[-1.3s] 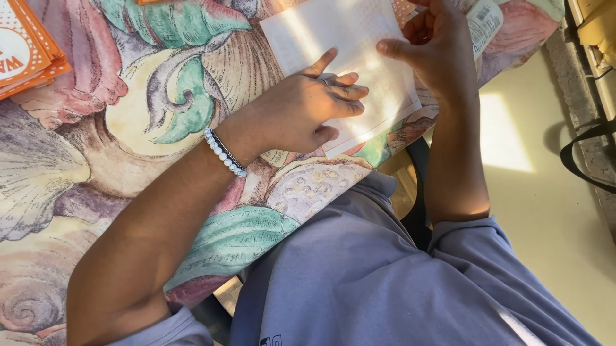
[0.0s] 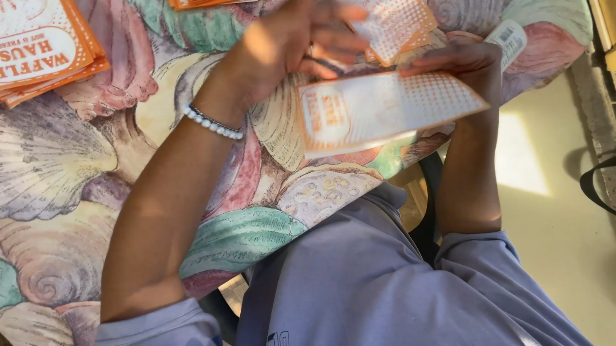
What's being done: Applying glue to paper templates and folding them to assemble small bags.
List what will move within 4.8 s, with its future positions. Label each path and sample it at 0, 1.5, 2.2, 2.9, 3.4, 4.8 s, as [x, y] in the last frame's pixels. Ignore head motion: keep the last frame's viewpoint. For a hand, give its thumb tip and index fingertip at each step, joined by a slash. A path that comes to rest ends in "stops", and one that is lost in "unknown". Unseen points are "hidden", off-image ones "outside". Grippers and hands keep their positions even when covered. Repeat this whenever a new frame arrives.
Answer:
orange and white Waffle Haus paper bag template: [387, 111] [374, 85] [374, 83] [369, 82] [369, 85] [394, 64]
left hand: [315, 14]/[341, 24] [364, 33]/[368, 27] [359, 31]/[364, 20] [344, 18]/[345, 14] [345, 21]/[344, 17] [354, 46]/[353, 41]
right hand: [419, 71]/[412, 62] [410, 42]/outside [411, 38]/outside [420, 26]/outside [369, 32]/[387, 8] [417, 42]/outside

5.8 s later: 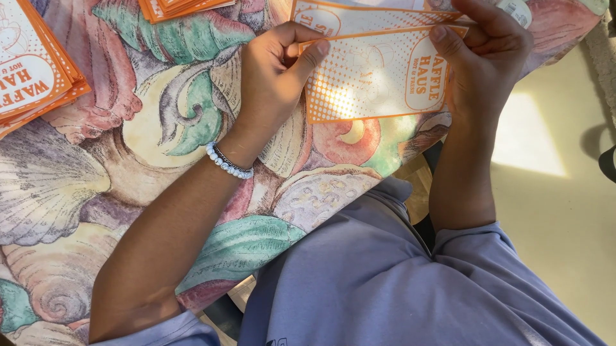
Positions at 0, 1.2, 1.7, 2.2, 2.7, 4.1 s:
orange and white Waffle Haus paper bag template: [380, 75] [381, 75] [383, 76] [384, 79] [381, 78] [372, 104]
left hand: [327, 43]/[325, 51] [324, 48]/[323, 51] [326, 49]/[331, 44] [328, 51]/[326, 57] [324, 50]/[324, 54] [322, 125]/[342, 88]
right hand: [432, 30]/outside [437, 18]/outside [435, 21]/outside [441, 20]/outside [438, 26]/outside [407, 53]/[397, 53]

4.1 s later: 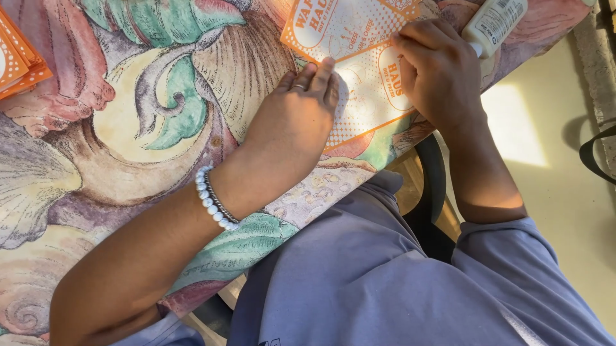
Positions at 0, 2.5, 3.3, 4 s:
orange and white Waffle Haus paper bag template: [366, 94] [381, 25] [374, 37] hidden
orange and white Waffle Haus paper bag template: hidden hidden [414, 8] [370, 49]
left hand: [314, 117]/[335, 77] [341, 100]/[364, 64] [338, 96]/[366, 69] [334, 79]/[350, 71]

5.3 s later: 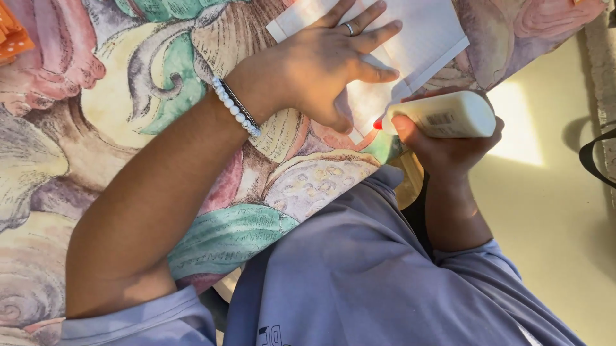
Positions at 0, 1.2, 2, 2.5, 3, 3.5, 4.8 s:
white glue bottle with red tip: [441, 115] [420, 136] [462, 103] [452, 112] [460, 114] [485, 88] [540, 92]
left hand: [341, 128]/[396, 76] [350, 122]/[397, 78] [349, 120]/[396, 75] [350, 119]/[397, 75] [348, 118]/[398, 76] [348, 122]/[397, 76] [403, 78]/[407, 19]
right hand: [398, 108]/[427, 101] [392, 124]/[417, 110] [430, 90]/[465, 97] [429, 94]/[458, 103] [438, 97]/[479, 99] [463, 74]/[507, 82] [496, 90]/[549, 80]

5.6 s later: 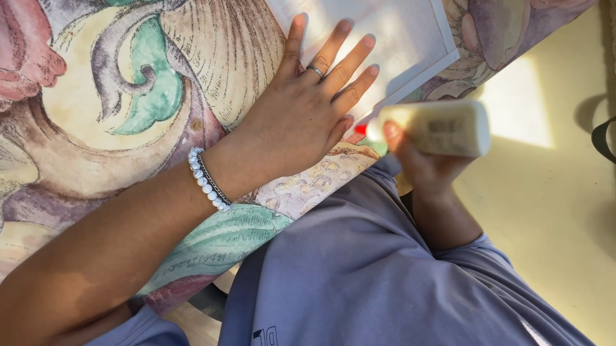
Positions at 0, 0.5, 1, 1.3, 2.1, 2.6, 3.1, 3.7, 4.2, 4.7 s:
orange and white Waffle Haus paper bag template: [364, 40] [364, 40] [364, 40] [364, 40] [364, 40] [364, 40] [364, 40] [352, 42] [348, 36] [363, 47]
white glue bottle with red tip: [431, 128] [420, 140] [449, 124] [480, 103] [540, 65] [532, 69] [546, 61] [544, 14] outside outside
left hand: [354, 120]/[376, 70] [353, 120]/[375, 70] [353, 122]/[377, 69] [352, 120]/[377, 68] [350, 121]/[376, 68] [350, 121]/[375, 69] [351, 122]/[376, 70] [345, 125]/[371, 76] [324, 128]/[369, 124] [304, 133]/[354, 145]
right hand: [394, 121]/[425, 110] [390, 126]/[414, 129] [413, 110]/[452, 105] [442, 89]/[489, 85] [499, 54]/[562, 61] [495, 59]/[552, 67] [513, 51]/[561, 59] [511, 16]/[527, 17] [410, 9]/outside [393, 13]/outside

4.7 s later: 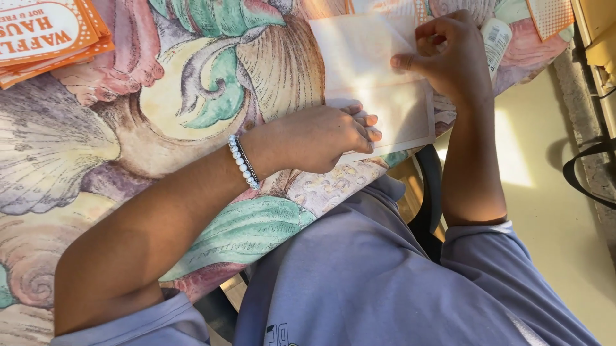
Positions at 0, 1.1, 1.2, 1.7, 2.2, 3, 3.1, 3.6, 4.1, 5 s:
orange and white Waffle Haus paper bag template: [373, 85] [382, 176] [384, 171] [412, 118] [408, 119] [411, 126] [416, 119] [380, 91] [404, 82] [397, 83]
left hand: [326, 145]/[366, 157] [382, 137]/[367, 128] [379, 143]/[381, 142] [397, 117]/[403, 91] [397, 90]/[405, 78] [393, 84]/[395, 79] [393, 83]/[396, 80] [336, 33]/[352, 12] [366, 51]/[363, 48] [358, 46]/[355, 47]
right hand: [394, 65]/[421, 41] [413, 128]/[393, 145] [421, 139]/[400, 134] [427, 102]/[520, 19] [430, 93]/[545, 34] [429, 91]/outside [402, 97]/outside [389, 109]/[450, 22] [452, 81]/[524, 4] [460, 56]/[557, 8]

